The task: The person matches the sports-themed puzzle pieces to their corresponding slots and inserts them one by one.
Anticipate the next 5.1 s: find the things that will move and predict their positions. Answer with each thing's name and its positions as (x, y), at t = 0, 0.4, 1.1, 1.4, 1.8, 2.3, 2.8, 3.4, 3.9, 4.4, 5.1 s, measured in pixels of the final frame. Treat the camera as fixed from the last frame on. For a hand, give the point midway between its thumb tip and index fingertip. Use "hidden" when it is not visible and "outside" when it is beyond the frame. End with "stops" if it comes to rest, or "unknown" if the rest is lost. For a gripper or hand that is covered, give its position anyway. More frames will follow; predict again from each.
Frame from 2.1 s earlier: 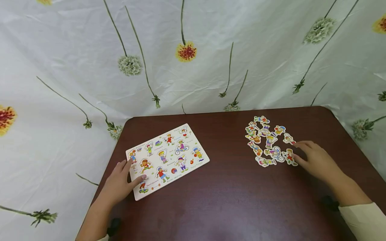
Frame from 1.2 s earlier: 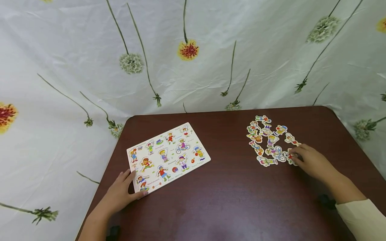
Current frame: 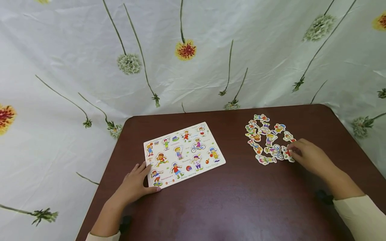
sports puzzle board: (184, 155) (198, 154) (219, 152) (226, 152) stops
soccer player puzzle piece: (288, 154) (280, 151) (260, 146) (253, 143) (242, 138) (233, 136) stops
green-shirted badminton player puzzle piece: (265, 159) (265, 159) (265, 159) (273, 161) (273, 162) hidden hidden hidden hidden hidden (277, 162)
left hand: (149, 176) (161, 172) (180, 167) (187, 164) stops
right hand: (280, 152) (273, 148) (254, 142) (246, 140) (236, 136) (225, 133) (225, 134) (223, 134) (224, 134) (229, 127) (250, 136)

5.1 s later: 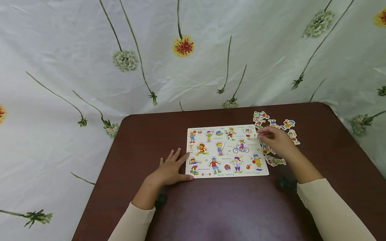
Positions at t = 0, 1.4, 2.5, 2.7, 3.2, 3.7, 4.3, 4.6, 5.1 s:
green-shirted badminton player puzzle piece: (276, 161) (274, 161) (258, 150) (251, 148) (235, 144) (222, 141) (210, 136) stops
right hand: (249, 134) (266, 162) (252, 152) (244, 150) (227, 145) (214, 138) (202, 134) stops

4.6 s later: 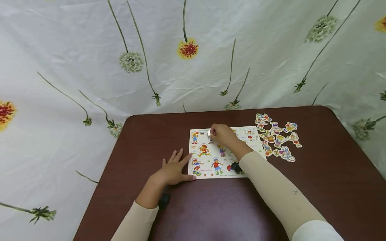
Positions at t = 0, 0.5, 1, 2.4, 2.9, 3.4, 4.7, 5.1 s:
basketball player puzzle piece: (267, 149) (267, 149) (267, 149) (267, 149) (267, 149) (267, 149) (265, 144) (260, 142)
right hand: (203, 136) (203, 137) (203, 137) (228, 125) (247, 126) (255, 138) (259, 144) (252, 143)

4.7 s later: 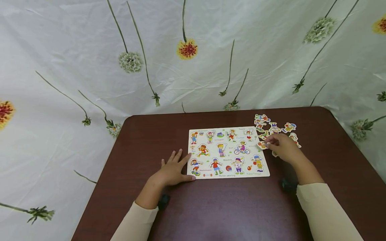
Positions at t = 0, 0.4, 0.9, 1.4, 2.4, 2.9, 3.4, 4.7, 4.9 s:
basketball player puzzle piece: (264, 145) (259, 142) (244, 141) (226, 139) (196, 135) (194, 137) stops
right hand: (258, 144) (251, 144) (236, 141) (216, 138) (188, 135) (185, 137) (185, 138) (199, 124) (205, 123)

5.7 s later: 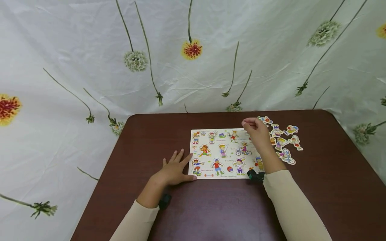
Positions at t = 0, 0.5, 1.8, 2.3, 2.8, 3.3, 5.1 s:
orange runner puzzle piece: (273, 141) (273, 141) (266, 138) (265, 136) (253, 138) (238, 145) (204, 151)
right hand: (235, 121) (255, 125) (260, 138) (258, 136) (246, 137) (230, 142) (196, 151)

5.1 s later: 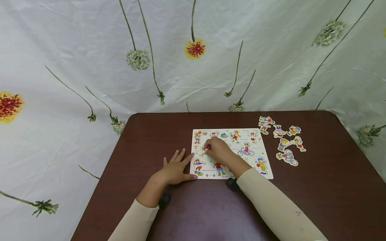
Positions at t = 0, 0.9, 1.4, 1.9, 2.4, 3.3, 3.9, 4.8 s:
right hand: (198, 150) (200, 142) (210, 139) (228, 133) (246, 135) (275, 148) (278, 158) (270, 154)

